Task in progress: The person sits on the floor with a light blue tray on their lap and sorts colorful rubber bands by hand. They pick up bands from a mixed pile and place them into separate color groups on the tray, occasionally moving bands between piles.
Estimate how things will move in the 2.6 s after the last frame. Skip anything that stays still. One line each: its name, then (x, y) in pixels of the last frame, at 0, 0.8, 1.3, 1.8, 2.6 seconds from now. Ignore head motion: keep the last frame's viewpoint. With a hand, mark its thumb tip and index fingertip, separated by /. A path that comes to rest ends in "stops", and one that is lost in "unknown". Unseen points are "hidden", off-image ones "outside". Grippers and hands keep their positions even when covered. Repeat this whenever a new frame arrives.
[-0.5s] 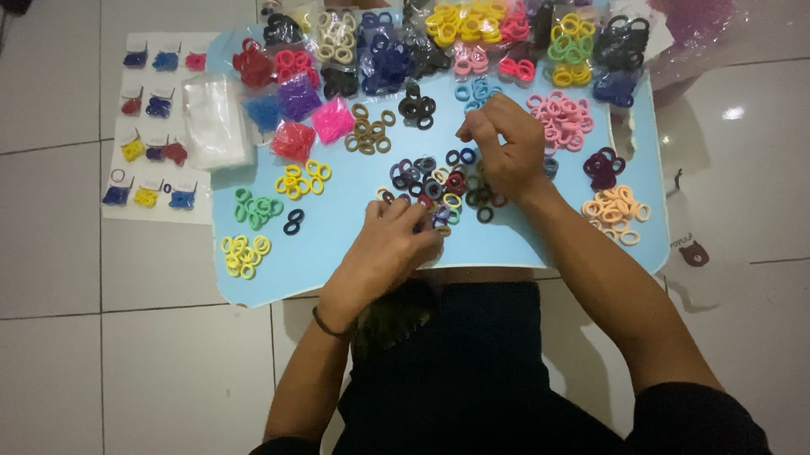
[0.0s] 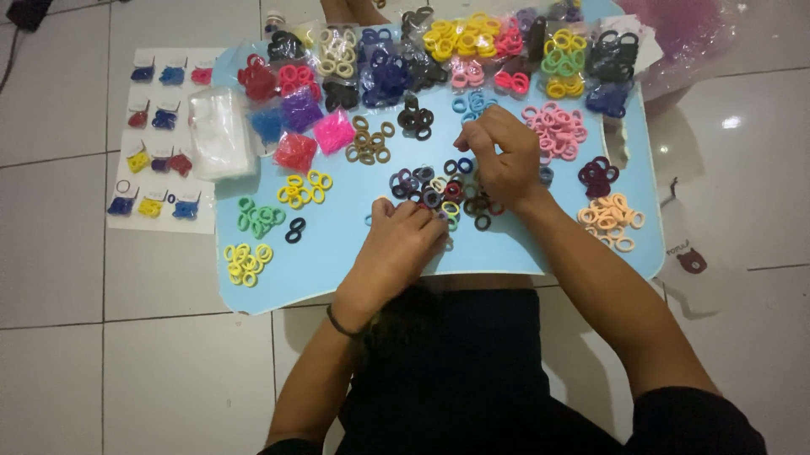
olive brown rubber band: (447, 243) (407, 188) (382, 153) (359, 139) hidden
left hand: (441, 240)/(445, 230) (454, 275)/(459, 262) (382, 162)/(383, 155) (363, 146)/(358, 139) (372, 124)/(376, 118)

